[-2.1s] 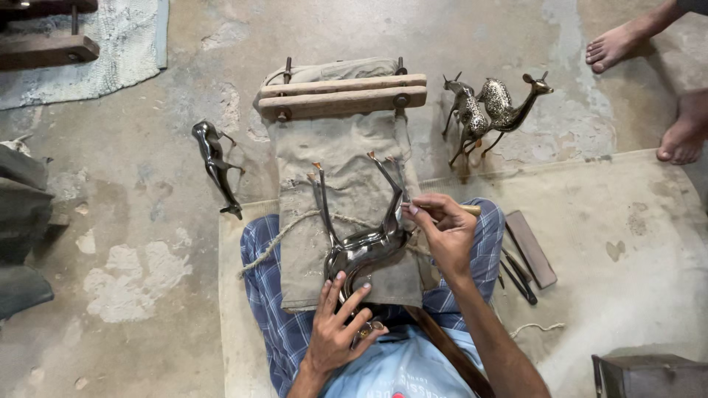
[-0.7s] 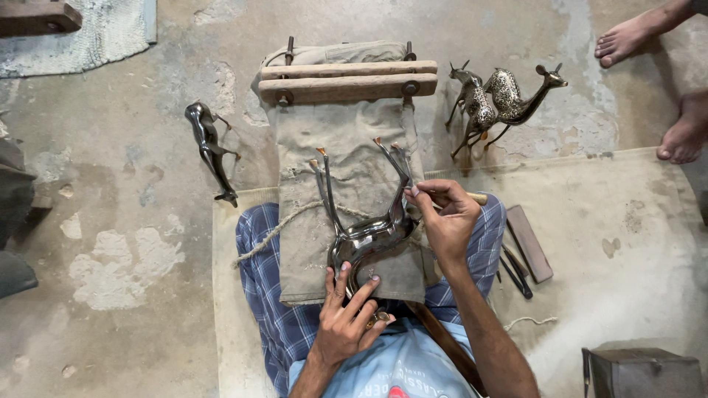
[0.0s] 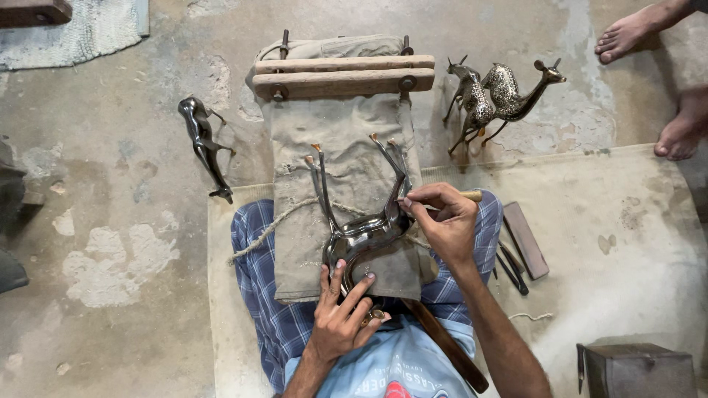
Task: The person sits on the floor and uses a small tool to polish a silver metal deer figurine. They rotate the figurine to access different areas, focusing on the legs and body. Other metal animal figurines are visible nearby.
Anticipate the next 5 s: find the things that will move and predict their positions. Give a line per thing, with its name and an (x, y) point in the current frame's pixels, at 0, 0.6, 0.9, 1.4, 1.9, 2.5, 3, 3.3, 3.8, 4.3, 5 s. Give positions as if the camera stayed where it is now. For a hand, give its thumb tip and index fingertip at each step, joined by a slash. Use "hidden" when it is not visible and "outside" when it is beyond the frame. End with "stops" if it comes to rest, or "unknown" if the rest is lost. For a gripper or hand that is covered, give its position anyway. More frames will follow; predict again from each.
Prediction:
small wooden-handled polishing tool: (440, 198) (441, 192) (439, 192) (440, 192) (442, 195) (448, 204) (453, 215) (457, 206) (439, 200) stops
right hand: (410, 202)/(410, 195) (413, 201)/(411, 196) (411, 208)/(411, 203) (412, 209)/(412, 204) (416, 213)/(415, 209) (420, 216)/(420, 212) (424, 224)/(425, 221) (428, 212)/(427, 210) (408, 209)/(409, 201) (406, 206)/(408, 201) (409, 213)/(408, 206)

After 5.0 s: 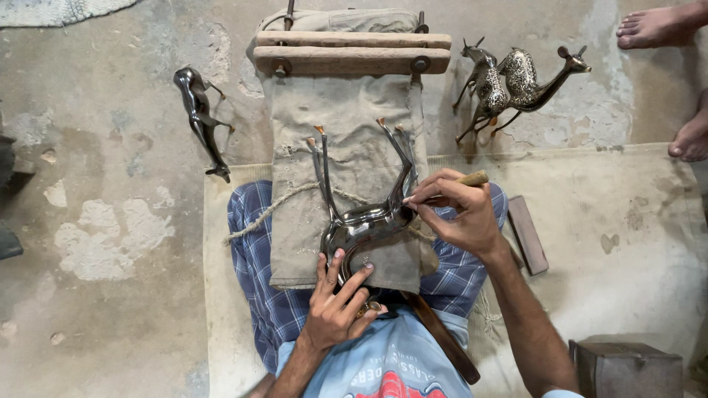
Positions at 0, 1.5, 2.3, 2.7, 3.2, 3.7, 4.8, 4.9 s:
small wooden-handled polishing tool: (445, 189) (450, 198) (450, 209) (446, 208) (445, 208) (444, 208) (517, 217) (524, 218)
left hand: (384, 308)/(363, 295) (383, 308)/(363, 294) (384, 308)/(364, 294) (385, 309)/(364, 294) (385, 309)/(364, 293) (384, 309)/(363, 292) (379, 331)/(358, 303) (369, 295)/(342, 286)
right hand: (413, 205)/(412, 198) (422, 214)/(420, 209) (420, 208)/(420, 201) (417, 206)/(422, 197) (415, 206)/(419, 200) (413, 207)/(417, 203) (485, 212)/(494, 207) (489, 212)/(498, 207)

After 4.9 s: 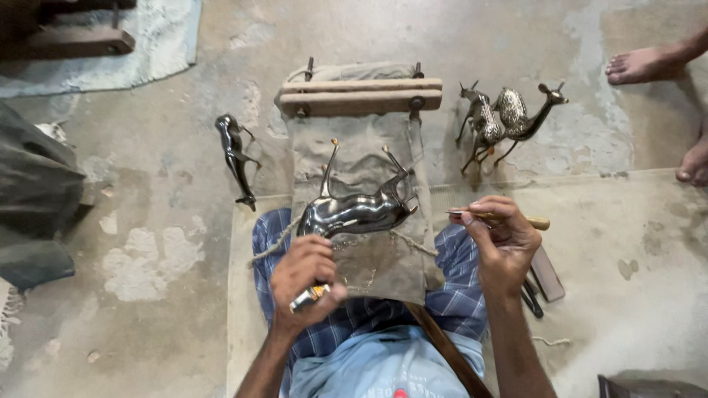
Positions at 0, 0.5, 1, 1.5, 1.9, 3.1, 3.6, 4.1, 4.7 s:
shiny silver deer figurine: (352, 214) (356, 203) (354, 201) (353, 199) (353, 196) (357, 179) (360, 174) (351, 210) (347, 229)
small wooden-handled polishing tool: (499, 219) (461, 209) (454, 207) (452, 202) (451, 201) (455, 192) (457, 196) (448, 211) (442, 223)
left hand: (352, 286)/(332, 281) (344, 255)/(320, 261) (350, 258)/(323, 267) (349, 256)/(322, 265) (349, 250)/(321, 260) (344, 213)/(326, 231) (343, 202)/(322, 221) (348, 289)/(325, 286) (351, 325)/(324, 309)
right hand: (467, 216)/(474, 210) (427, 210)/(433, 202) (422, 206)/(427, 198) (421, 203)/(425, 195) (422, 201)/(426, 195) (423, 193)/(430, 192) (420, 201)/(426, 199) (418, 213)/(422, 208) (413, 225)/(416, 219)

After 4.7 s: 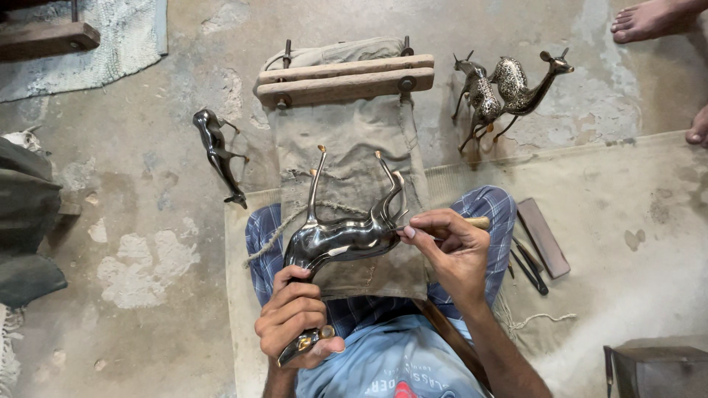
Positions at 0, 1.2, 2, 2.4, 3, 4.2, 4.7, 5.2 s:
shiny silver deer figurine: (341, 239) (338, 224) (339, 208) (342, 200) (350, 183) (347, 181) (365, 174) (374, 180)
small wooden-handled polishing tool: (442, 226) (444, 222) (446, 209) (447, 202) (458, 198) (486, 183) (483, 161) (474, 166)
left hand: (347, 344)/(321, 324) (343, 317)/(318, 307) (337, 282)/(314, 282) (332, 262)/(314, 272) (334, 224)/(316, 241) (310, 126)/(265, 108) (352, 103)/(313, 79) (362, 150)/(310, 113)
right hand: (411, 229)/(414, 223) (415, 223)/(418, 220) (415, 213)/(421, 210) (413, 207)/(418, 205) (417, 208)/(425, 206) (452, 192)/(453, 187) (449, 169)/(451, 163) (442, 173)/(446, 161)

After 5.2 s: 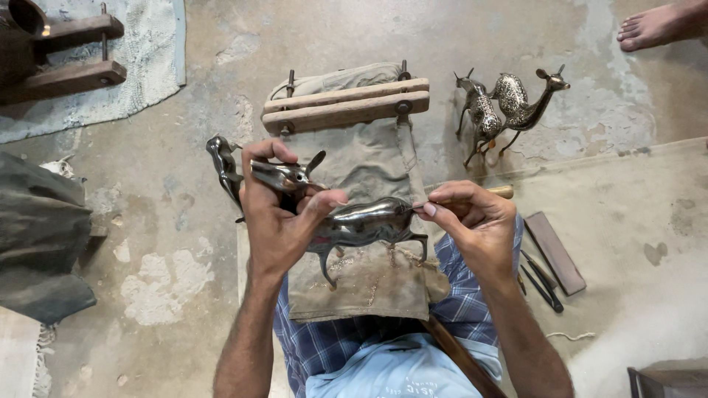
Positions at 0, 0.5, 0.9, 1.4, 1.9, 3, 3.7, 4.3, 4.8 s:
shiny silver deer figurine: (354, 222) (354, 228) (355, 231) (356, 229) (358, 226) (355, 216) (355, 210) (351, 205) (349, 196)
left hand: (340, 195)/(291, 160) (342, 213)/(288, 175) (342, 219)/(288, 180) (341, 215)/(287, 175) (342, 206)/(289, 167) (338, 177)/(288, 145) (339, 157)/(291, 135) (334, 136)/(295, 113) (333, 117)/(303, 103)
right hand: (430, 206)/(433, 195) (428, 210)/(428, 199) (429, 212)/(428, 201) (428, 217)/(430, 210) (430, 212)/(431, 205) (429, 209)/(430, 204) (425, 212)/(431, 209) (423, 205)/(428, 202) (420, 202)/(424, 201)

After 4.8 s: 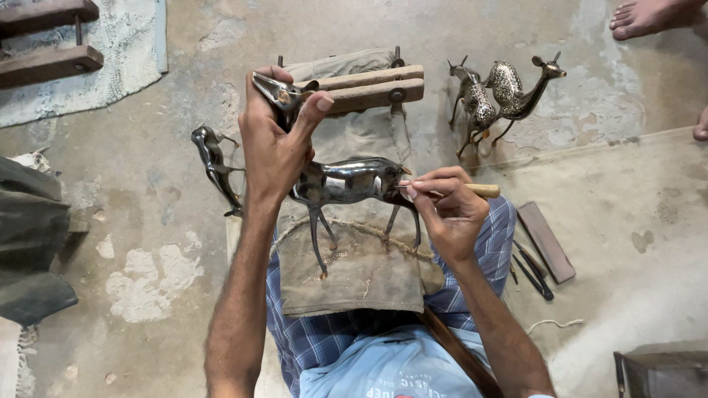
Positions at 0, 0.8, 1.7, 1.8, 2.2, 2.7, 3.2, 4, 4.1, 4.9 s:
shiny silver deer figurine: (343, 181) (340, 172) (341, 179) (342, 187) (342, 208) (344, 213) (345, 210) (349, 205) (350, 204) (347, 194)
small wooden-handled polishing tool: (448, 188) (443, 180) (468, 174) (466, 178) (455, 195) stops
left hand: (325, 98)/(294, 86) (321, 82)/(298, 75) (316, 99)/(291, 84) (316, 114)/(285, 93) (324, 171)/(277, 137) (332, 196)/(276, 157) (328, 193)/(275, 152) (333, 180)/(279, 149) (334, 176)/(278, 148) (329, 148)/(279, 120)
right hand: (414, 188)/(418, 186) (408, 187)/(409, 183) (432, 179)/(433, 176) (434, 182)/(435, 177) (415, 196)/(419, 190) (415, 196)/(415, 187) (413, 198)/(418, 189) (418, 200)/(422, 193) (417, 198)/(422, 189) (418, 194)/(425, 191)

